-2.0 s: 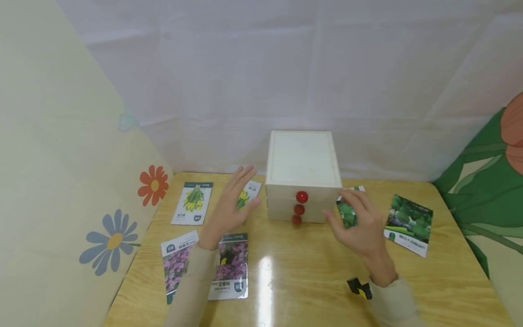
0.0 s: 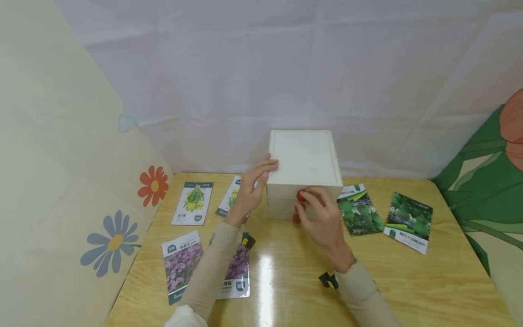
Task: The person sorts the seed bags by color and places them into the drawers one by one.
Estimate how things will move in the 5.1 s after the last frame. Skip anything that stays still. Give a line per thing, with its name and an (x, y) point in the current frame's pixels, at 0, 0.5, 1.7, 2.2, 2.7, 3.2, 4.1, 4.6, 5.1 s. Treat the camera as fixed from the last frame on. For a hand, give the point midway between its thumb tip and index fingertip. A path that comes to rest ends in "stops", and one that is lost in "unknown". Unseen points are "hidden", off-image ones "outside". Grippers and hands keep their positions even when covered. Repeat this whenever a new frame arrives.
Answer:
right hand: (301, 200) (301, 199) (302, 200) (302, 201) (303, 203) (303, 205) (302, 209) (302, 211) (302, 213)

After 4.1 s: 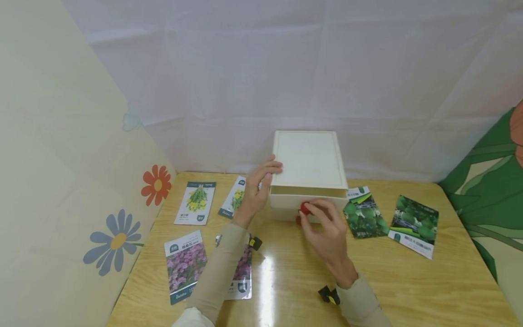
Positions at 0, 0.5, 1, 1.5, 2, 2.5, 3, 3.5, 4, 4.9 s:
white drawer with red knob: (307, 198) (307, 200) (307, 202) (308, 203) (307, 205) (308, 206) (309, 207) (309, 209) (308, 210) (308, 214)
right hand: (306, 211) (306, 213) (306, 215) (306, 218) (306, 221) (307, 225) (308, 228) (309, 231) (306, 234) (307, 243)

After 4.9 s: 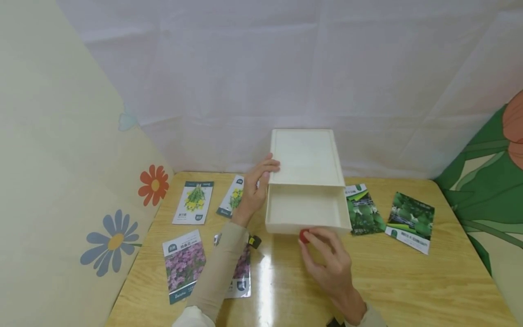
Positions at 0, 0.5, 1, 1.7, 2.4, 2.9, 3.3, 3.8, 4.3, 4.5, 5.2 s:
left hand: (275, 171) (275, 172) (274, 171) (257, 197) (237, 234) (229, 243) stops
right hand: (306, 240) (306, 242) (307, 252) (276, 270) (265, 282) (257, 291) (253, 294) (253, 288) (249, 290) (253, 286) (265, 276)

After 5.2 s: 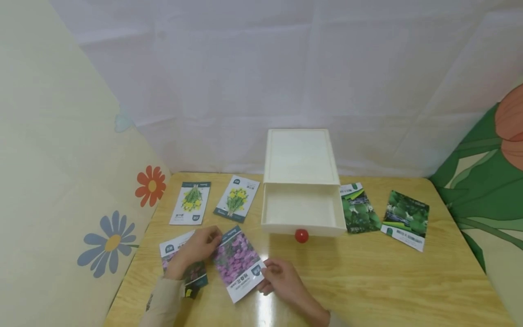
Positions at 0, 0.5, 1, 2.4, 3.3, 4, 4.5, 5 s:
purple flower seed bag: (239, 264) (249, 266) (254, 271) (273, 279) (284, 281) (291, 278) (295, 273) (296, 265)
left hand: (224, 241) (230, 247) (236, 249) (250, 267) (250, 273) (251, 275) (251, 282) (255, 280)
right hand: (262, 275) (276, 268) (284, 273) (309, 270) (323, 277) (332, 271) (337, 264) (339, 257)

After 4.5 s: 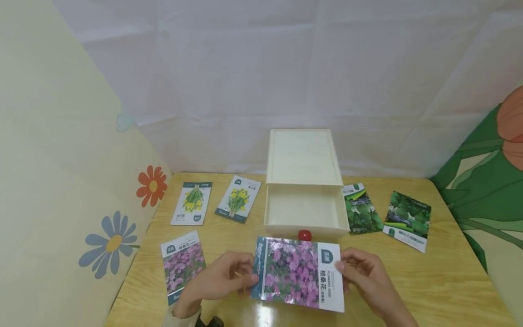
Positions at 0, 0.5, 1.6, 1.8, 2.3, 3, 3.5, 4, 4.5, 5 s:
purple flower seed bag: (298, 273) (300, 266) (302, 238) (302, 233) (304, 222) (306, 211) (306, 206) (305, 201) (303, 206) (303, 206)
left hand: (254, 283) (258, 281) (264, 255) (265, 250) (266, 241) (270, 231) (271, 223) (271, 217) (271, 214) (267, 212)
right hand: (340, 265) (343, 258) (344, 254) (346, 249) (347, 240) (349, 233) (348, 226) (346, 219) (347, 219) (350, 229)

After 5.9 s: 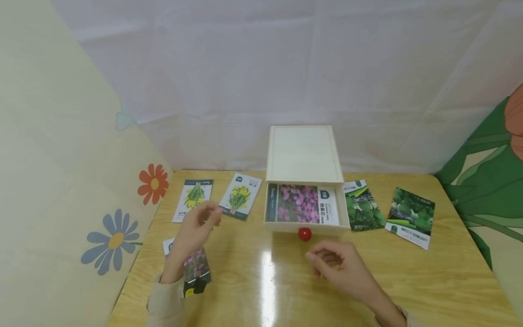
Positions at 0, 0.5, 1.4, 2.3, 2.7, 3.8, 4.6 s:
left hand: (222, 212) (202, 220) (183, 234) (181, 244) stops
right hand: (311, 260) (280, 266) (250, 259) (230, 261) (222, 263) (207, 272) (217, 263)

